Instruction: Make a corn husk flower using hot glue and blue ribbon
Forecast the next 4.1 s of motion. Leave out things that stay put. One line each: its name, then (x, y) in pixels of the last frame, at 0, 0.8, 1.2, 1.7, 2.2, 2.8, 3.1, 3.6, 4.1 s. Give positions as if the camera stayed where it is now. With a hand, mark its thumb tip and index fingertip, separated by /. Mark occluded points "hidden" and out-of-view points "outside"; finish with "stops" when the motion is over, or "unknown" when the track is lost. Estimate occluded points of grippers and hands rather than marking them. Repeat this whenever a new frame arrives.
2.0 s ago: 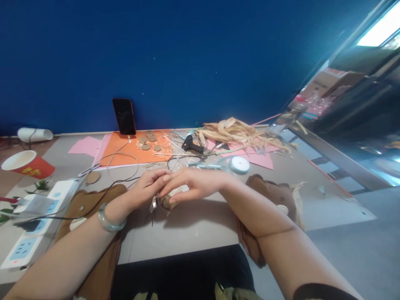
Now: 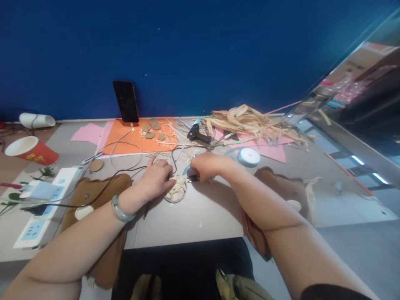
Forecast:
small corn husk petal: hidden hidden hidden hidden hidden hidden (170, 165) (171, 156) (168, 151)
left hand: (173, 179)/(171, 178) (173, 180)/(170, 180) (170, 177)/(170, 182) (169, 179)/(168, 182) (171, 179)/(172, 183) (169, 171)/(176, 173) (169, 167)/(177, 167) (175, 161)/(173, 167) (164, 151)/(164, 157)
right hand: (204, 180)/(200, 176) (201, 169)/(199, 171) (190, 165)/(185, 166) (190, 176)/(184, 178) (181, 186)/(175, 191) (180, 179)/(174, 184) (169, 165)/(173, 165) (170, 152)/(175, 155) (175, 145)/(181, 149)

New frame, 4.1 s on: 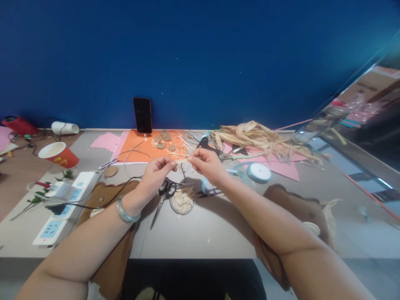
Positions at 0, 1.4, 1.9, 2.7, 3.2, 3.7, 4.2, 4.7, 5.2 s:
small corn husk petal: (179, 162) (182, 165) (185, 165) (180, 163) (176, 157) (176, 158) (170, 153) (173, 157) (167, 152)
left hand: (177, 161)/(175, 167) (185, 172)/(183, 173) (187, 172)/(183, 174) (178, 162)/(173, 163) (178, 162)/(177, 164) (180, 165)/(177, 167) (175, 160)/(171, 160) (176, 161)/(173, 163) (172, 156)/(169, 158)
right hand: (187, 157)/(192, 161) (179, 166)/(183, 167) (189, 155)/(193, 158) (184, 163)/(188, 165) (180, 164)/(183, 167) (179, 167)/(181, 170) (199, 147)/(195, 146) (180, 166)/(179, 168) (196, 151)/(199, 158)

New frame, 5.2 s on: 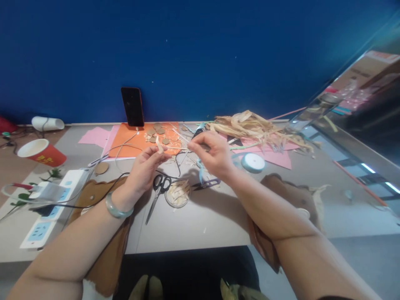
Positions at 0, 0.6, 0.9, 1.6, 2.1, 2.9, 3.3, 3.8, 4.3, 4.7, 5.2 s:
black hot glue gun: (198, 133) (198, 133) (198, 133) (198, 133) (198, 133) (198, 133) (198, 133) (199, 137) (198, 133) (207, 112) (193, 120)
small corn husk petal: (159, 146) (159, 144) (152, 139) (156, 140) (161, 143) (161, 143) (163, 145) (167, 148) (166, 147) (165, 149) (162, 144)
left hand: (164, 149)/(161, 151) (163, 151)/(160, 152) (158, 147)/(154, 146) (160, 148)/(156, 147) (163, 151)/(160, 148) (164, 152)/(161, 149) (166, 153)/(161, 151) (169, 156)/(164, 153) (169, 153)/(164, 155) (168, 152)/(166, 157) (165, 149)/(166, 154)
right hand: (189, 143)/(193, 150) (217, 127)/(216, 100) (202, 141)/(203, 135) (199, 146)/(195, 143) (192, 160)/(192, 163) (193, 169)/(193, 170) (192, 169)/(192, 167) (205, 146)/(205, 139) (207, 139)/(208, 128) (206, 127)/(206, 125) (195, 138)/(196, 137)

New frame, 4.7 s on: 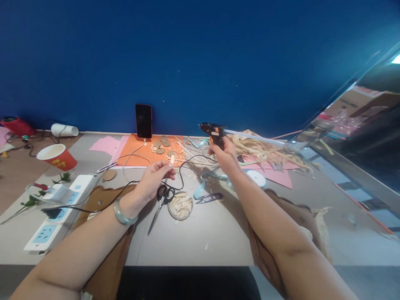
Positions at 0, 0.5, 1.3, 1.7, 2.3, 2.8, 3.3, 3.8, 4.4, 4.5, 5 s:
black hot glue gun: (213, 132) (205, 140) (210, 147) (205, 149) (205, 150) (204, 151) (203, 151) (212, 147) (192, 167) stops
small corn husk petal: (172, 161) (170, 156) (177, 166) (185, 170) (185, 172) (185, 173) (185, 173) (187, 170) (171, 155) stops
left hand: (175, 164)/(172, 169) (172, 161)/(172, 165) (177, 167)/(175, 168) (184, 175)/(182, 179) (188, 179)/(183, 182) (187, 181)/(181, 178) (187, 181)/(182, 183) (185, 178)/(182, 181) (173, 164)/(172, 166) stops
right hand: (210, 143)/(210, 141) (200, 152)/(201, 152) (193, 160)/(197, 158) (189, 164)/(194, 162) (188, 166)/(194, 162) (188, 166)/(192, 163) (188, 167)/(191, 164) (193, 159)/(197, 158) (187, 174)/(188, 173) stops

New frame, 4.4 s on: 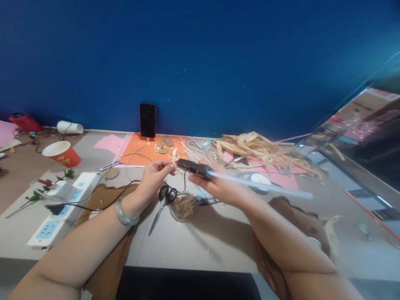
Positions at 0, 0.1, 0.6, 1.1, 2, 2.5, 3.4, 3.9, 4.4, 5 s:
black hot glue gun: (196, 168) (196, 168) (192, 168) (190, 168) (189, 167) (188, 169) (190, 168) (190, 169) (192, 168) (215, 151)
right hand: (190, 176)/(191, 174) (190, 175)/(190, 173) (189, 175)/(189, 175) (189, 174)/(191, 175) (189, 173)/(190, 174) (188, 176)/(188, 173) (188, 174)/(190, 174) (188, 175)/(190, 173) (188, 174)/(191, 174) (220, 158)/(218, 150)

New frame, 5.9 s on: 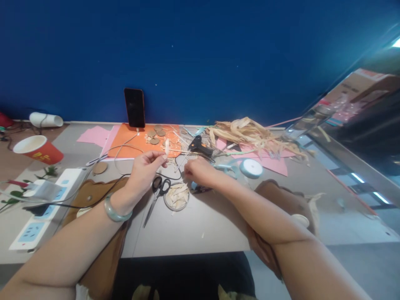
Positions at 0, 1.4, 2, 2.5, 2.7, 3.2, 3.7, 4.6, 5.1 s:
small corn husk petal: (167, 148) (166, 146) (167, 147) (166, 147) (165, 147) (170, 150) (174, 152) stops
left hand: (167, 156)/(166, 158) (167, 155)/(165, 156) (168, 155)/(166, 156) (167, 155)/(165, 157) (167, 155)/(165, 156) (173, 158)/(170, 160) (175, 161)/(173, 162) stops
right hand: (187, 174)/(187, 175) (197, 158)/(194, 157) (189, 174)/(190, 176) (188, 175)/(190, 176) (189, 174)/(190, 175) (175, 172)/(178, 171) (172, 167)/(177, 169) stops

